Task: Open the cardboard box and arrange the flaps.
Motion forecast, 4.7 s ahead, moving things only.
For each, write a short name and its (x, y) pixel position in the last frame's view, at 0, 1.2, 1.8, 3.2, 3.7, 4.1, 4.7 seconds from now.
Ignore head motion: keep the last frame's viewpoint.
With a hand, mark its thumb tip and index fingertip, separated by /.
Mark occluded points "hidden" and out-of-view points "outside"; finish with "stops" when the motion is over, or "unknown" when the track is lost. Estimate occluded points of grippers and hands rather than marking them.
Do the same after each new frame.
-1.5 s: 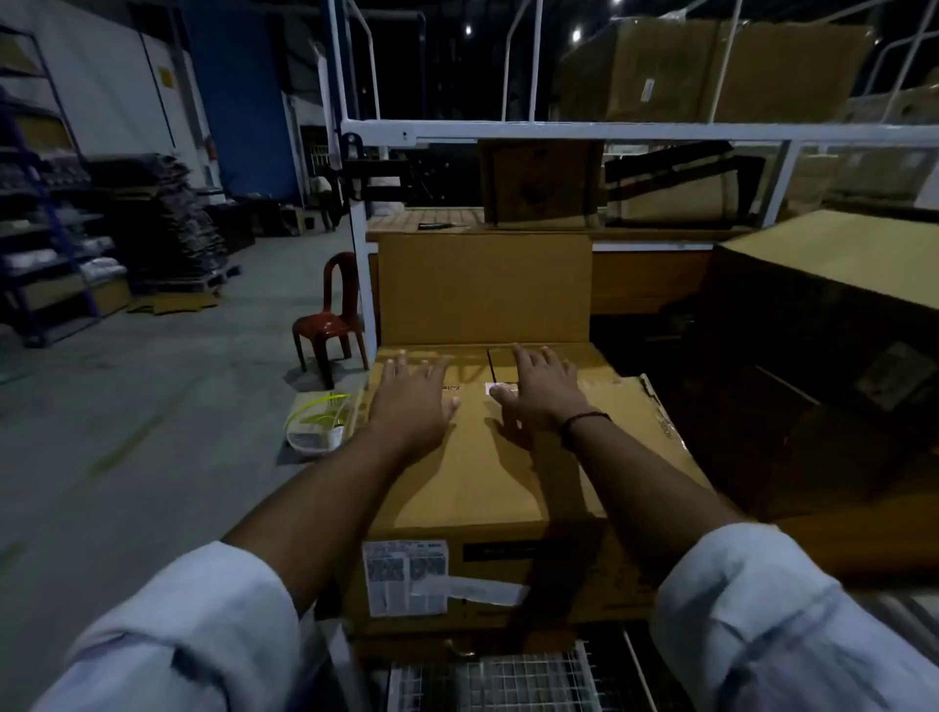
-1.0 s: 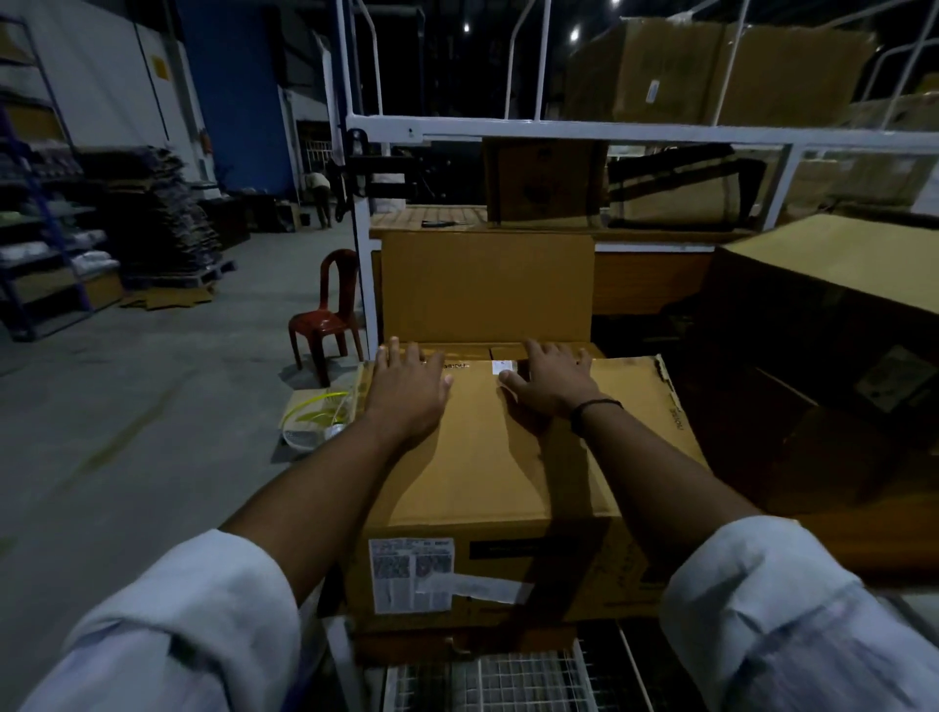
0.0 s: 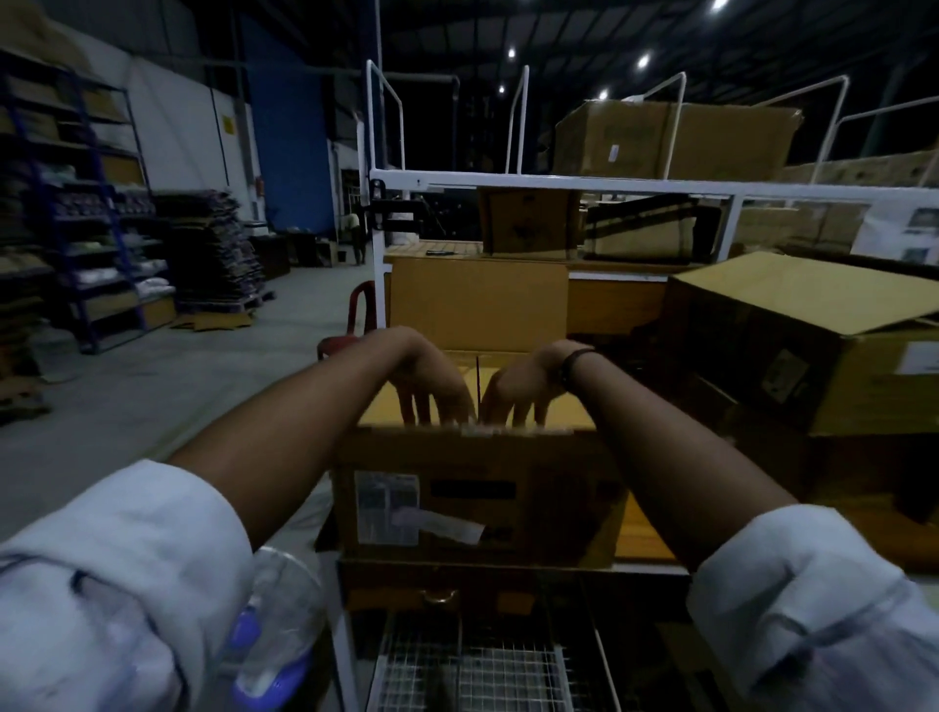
large brown cardboard box: (478, 448) (491, 452) (459, 441) (476, 444) (481, 445) (472, 444) (461, 448)
left hand: (463, 418)/(461, 430) (461, 439)/(462, 406) (347, 426)/(338, 401) (599, 449)/(575, 457) (602, 475)/(562, 479) (588, 476)/(543, 492) (511, 499)/(480, 466)
right hand: (491, 421)/(492, 436) (455, 415)/(449, 372) (344, 404)/(344, 379) (604, 422)/(613, 400) (617, 446)/(626, 431) (604, 448)/(614, 433) (535, 445)/(540, 455)

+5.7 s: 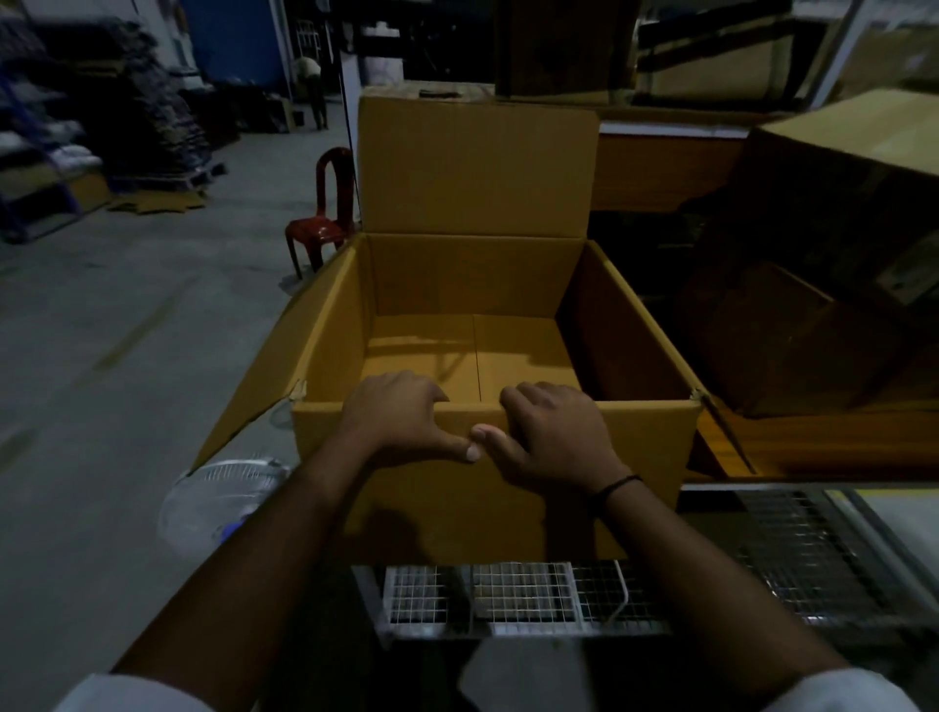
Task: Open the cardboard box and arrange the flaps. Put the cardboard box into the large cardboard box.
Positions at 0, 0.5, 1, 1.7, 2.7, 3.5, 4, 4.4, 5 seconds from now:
large brown cardboard box: (481, 367) (516, 365) (535, 352) (547, 355) (516, 351) outside stops
shallow cardboard box with white labels: (851, 213) (851, 213) (851, 213) (851, 213) (851, 213) (851, 213) outside outside outside
left hand: (483, 448)/(443, 407) (488, 444)/(444, 396) (493, 440)/(449, 390) (474, 371)/(412, 323) (451, 363)/(398, 328) outside/(876, 312) outside (929, 231)/outside (782, 198)/(803, 156)
right hand: (479, 421)/(511, 413) (529, 421)/(566, 409) (638, 364)/(658, 375) (481, 415)/(501, 391) (476, 416)/(498, 386) outside outside outside outside

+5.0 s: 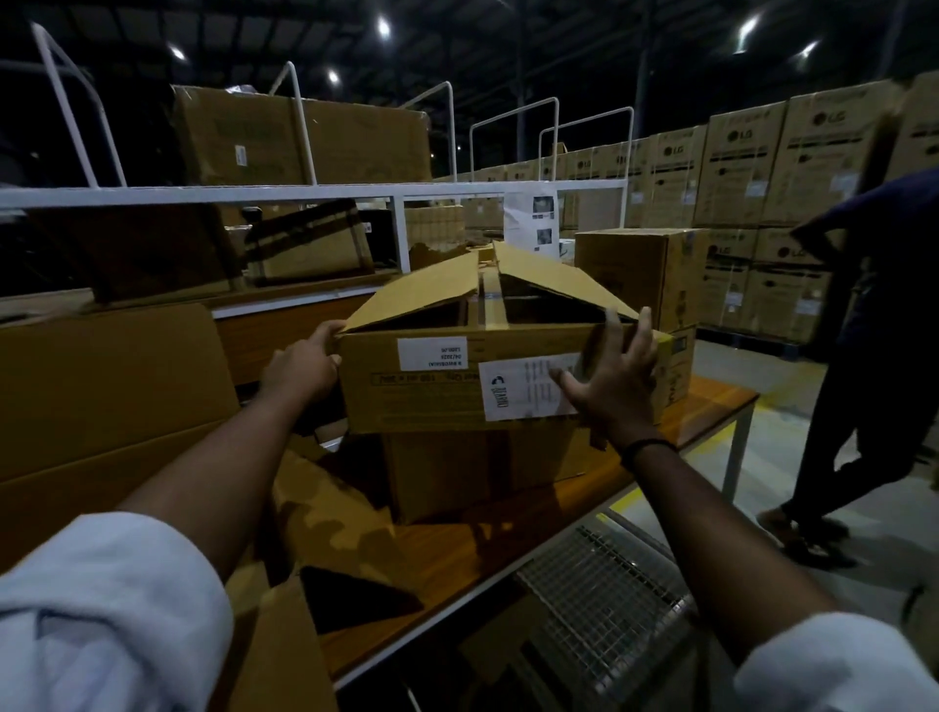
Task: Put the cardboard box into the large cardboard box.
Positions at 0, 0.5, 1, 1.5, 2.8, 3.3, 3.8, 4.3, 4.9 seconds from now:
shallow cardboard box with white labels: (496, 345) (486, 355) (464, 368) (319, 391) (35, 570) (45, 575) (52, 579) (109, 556) (94, 567)
left hand: (333, 357)/(338, 321) (400, 394)/(352, 329) (369, 398)/(308, 336) (139, 451)/(41, 365) outside outside (123, 607)/(125, 555) (277, 550)/(274, 524) (300, 544)/(293, 513)
right hand: (552, 374)/(605, 317) (553, 393)/(614, 331) (541, 402)/(606, 335) (387, 426)/(467, 325) (137, 632)/(207, 540) (133, 629)/(128, 590) (113, 620)/(113, 540) (300, 498)/(322, 485) (309, 520)/(305, 521)

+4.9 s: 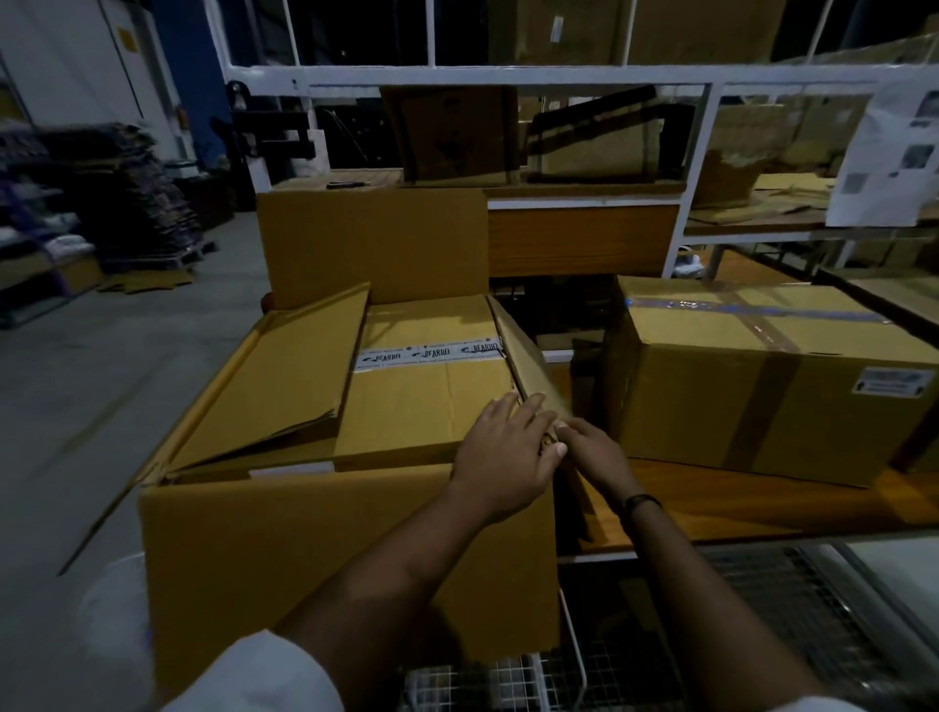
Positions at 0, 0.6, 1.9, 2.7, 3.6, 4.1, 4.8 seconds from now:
shallow cardboard box with white labels: (389, 393) (380, 393) (356, 392) (373, 388) (396, 391) (362, 391) (295, 419)
left hand: (560, 441)/(550, 410) (492, 437)/(473, 404) (164, 425)/(164, 418) (337, 390)/(329, 362) (351, 395)/(336, 363) (331, 358)/(328, 343) (261, 318)/(278, 357)
right hand: (561, 422)/(552, 420) (502, 409)/(512, 386) (192, 404)/(209, 394) (382, 385)/(395, 384) (370, 393)/(386, 376) (345, 372)/(366, 325) (326, 331)/(352, 340)

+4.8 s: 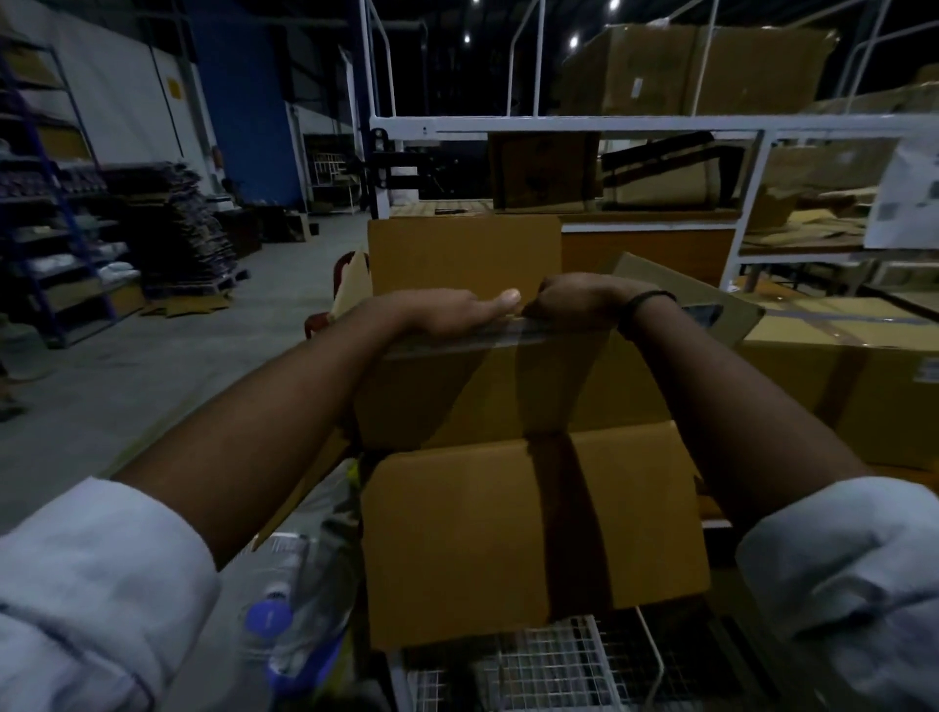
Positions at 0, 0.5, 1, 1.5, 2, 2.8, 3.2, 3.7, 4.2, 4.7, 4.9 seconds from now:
shallow cardboard box with white labels: (506, 374) (514, 413) (506, 398) (505, 398) (505, 397) (511, 395) (514, 391) (516, 386) (506, 381) (488, 344) (484, 346)
left hand: (514, 293)/(491, 329) (476, 506)/(470, 419) (459, 487)/(447, 408) (456, 470)/(439, 420) (457, 472)/(440, 417) (477, 399)/(447, 424) (511, 369)/(492, 396) (496, 377)/(485, 386) (482, 337)/(467, 313) (455, 288)/(436, 263) (435, 304)/(416, 297)
right hand: (528, 310)/(542, 318) (529, 493)/(517, 418) (497, 483)/(513, 415) (511, 459)/(513, 409) (513, 466)/(550, 407) (519, 400)/(555, 430) (532, 381)/(552, 412) (528, 368)/(535, 368) (521, 332)/(528, 324) (512, 288)/(520, 264) (519, 301)/(530, 277)

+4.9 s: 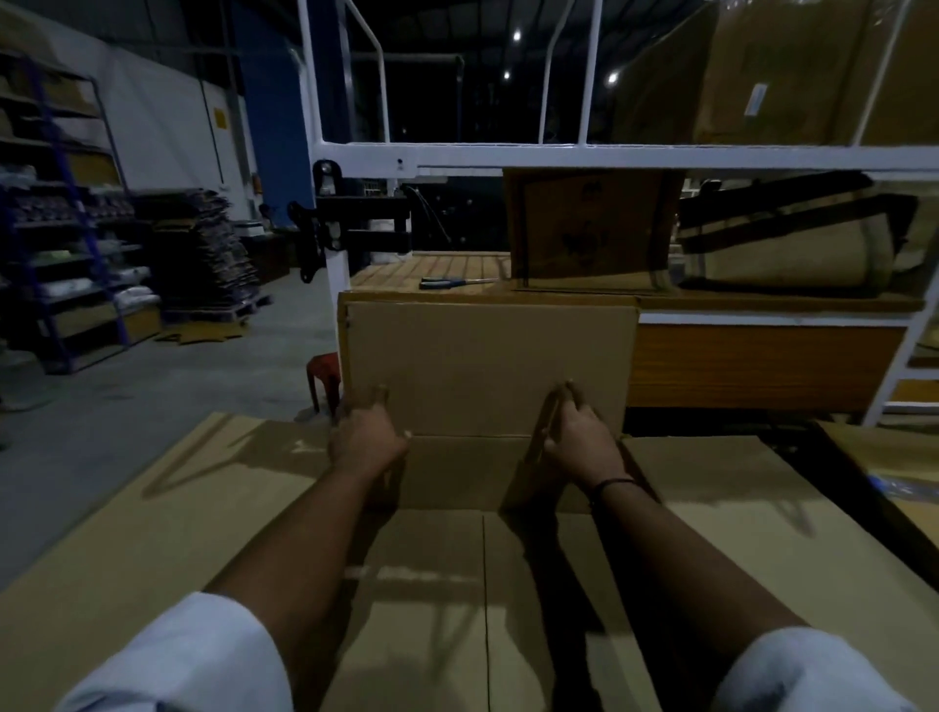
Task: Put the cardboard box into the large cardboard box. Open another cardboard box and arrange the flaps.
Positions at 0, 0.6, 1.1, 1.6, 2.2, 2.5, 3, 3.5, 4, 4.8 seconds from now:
shallow cardboard box with white labels: (484, 514) (481, 513) (481, 533) (483, 545) (482, 551) (483, 555) (484, 552) (488, 551) (489, 559) (463, 571)
left hand: (408, 433)/(382, 417) (388, 454)/(365, 410) (381, 474)/(355, 430) (377, 486)/(357, 424) (399, 482)/(359, 418) (394, 474)/(360, 422) (399, 487)/(361, 421) (451, 490)/(436, 410) (465, 481)/(451, 407) outside
right hand: (546, 436)/(566, 392) (565, 442)/(613, 387) (582, 463)/(619, 397) (588, 476)/(623, 404) (578, 468)/(610, 402) (591, 478)/(619, 410) (600, 484)/(620, 410) (526, 476)/(535, 400) (526, 478)/(529, 406) outside

